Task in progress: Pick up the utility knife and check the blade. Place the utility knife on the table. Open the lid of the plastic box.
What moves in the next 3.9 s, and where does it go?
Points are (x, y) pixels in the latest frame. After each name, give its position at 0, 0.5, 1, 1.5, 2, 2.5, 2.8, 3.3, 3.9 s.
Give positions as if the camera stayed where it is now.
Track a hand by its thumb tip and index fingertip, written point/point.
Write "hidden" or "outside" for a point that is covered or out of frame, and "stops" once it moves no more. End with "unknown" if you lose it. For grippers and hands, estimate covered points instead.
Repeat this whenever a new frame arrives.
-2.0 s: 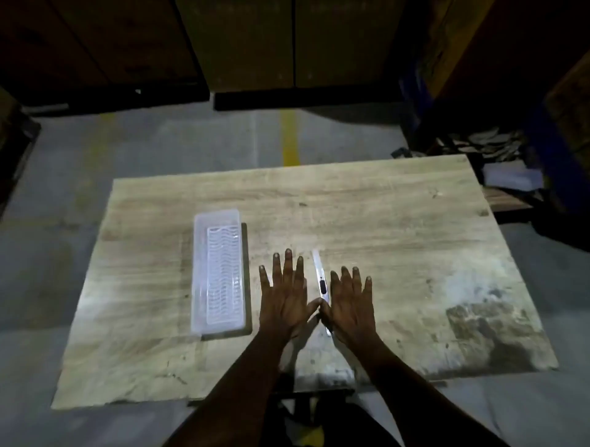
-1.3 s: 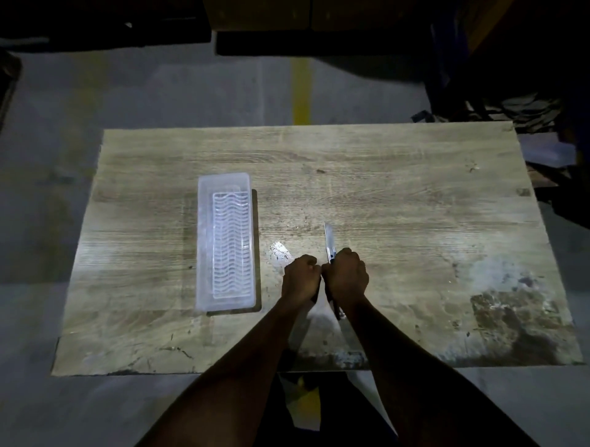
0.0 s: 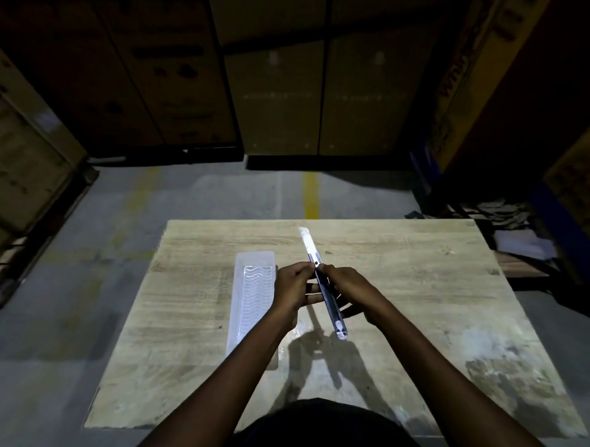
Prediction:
silver and black utility knife: (324, 284) (318, 285) (327, 299) (321, 304) (351, 328) (354, 329) (352, 329) (346, 328) (346, 328)
left hand: (314, 267)/(325, 270) (305, 266)/(317, 266) (310, 275)/(325, 275) (303, 282)/(315, 285) (266, 327)/(260, 310) (257, 335)/(253, 317) (252, 336)/(252, 319) (229, 325)/(232, 314) (216, 322)/(221, 331)
right hand: (321, 262)/(319, 285) (319, 277)/(323, 299) (334, 316)/(329, 328) (329, 316)/(331, 319) (355, 337)/(355, 335) (359, 344)/(360, 343) (358, 342)/(359, 342) (285, 313)/(297, 301) (215, 364)/(241, 317)

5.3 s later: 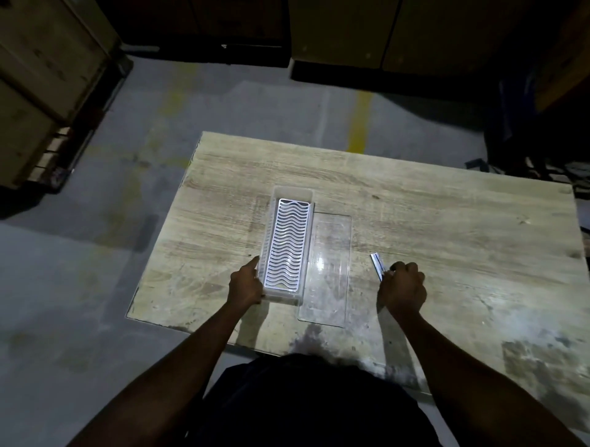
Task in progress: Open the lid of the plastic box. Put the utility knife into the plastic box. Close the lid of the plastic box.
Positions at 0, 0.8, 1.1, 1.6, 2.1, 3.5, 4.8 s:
silver and black utility knife: (383, 276) (368, 264) (315, 242) (292, 257) stops
clear plastic box lid: (326, 268) (326, 268) (326, 268) (326, 268) (326, 268) (332, 253) (291, 241)
left hand: (250, 282)/(257, 255) (255, 282)/(262, 262) (262, 281)/(266, 275) (261, 279)/(262, 276) (261, 276)/(267, 274) (262, 280)/(266, 271) (267, 274)/(272, 264)
right hand: (390, 278)/(393, 277) (361, 263)/(373, 274) (317, 237)/(320, 240) (291, 250)/(297, 251) (293, 257)/(304, 252) (360, 283)/(363, 278) (277, 309)/(273, 286)

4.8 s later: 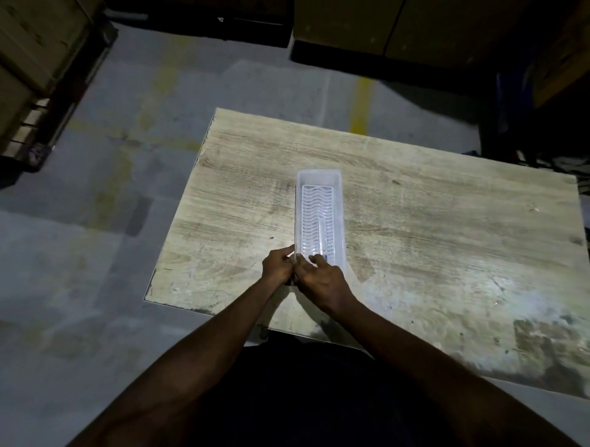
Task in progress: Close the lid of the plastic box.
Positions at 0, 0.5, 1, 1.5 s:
left hand: (297, 256)/(300, 246) (294, 270)/(296, 254) (293, 279)/(296, 248) (290, 266)/(294, 236)
right hand: (307, 291)/(302, 268) (319, 266)/(314, 252) (340, 281)/(336, 250) (335, 263)/(342, 238)

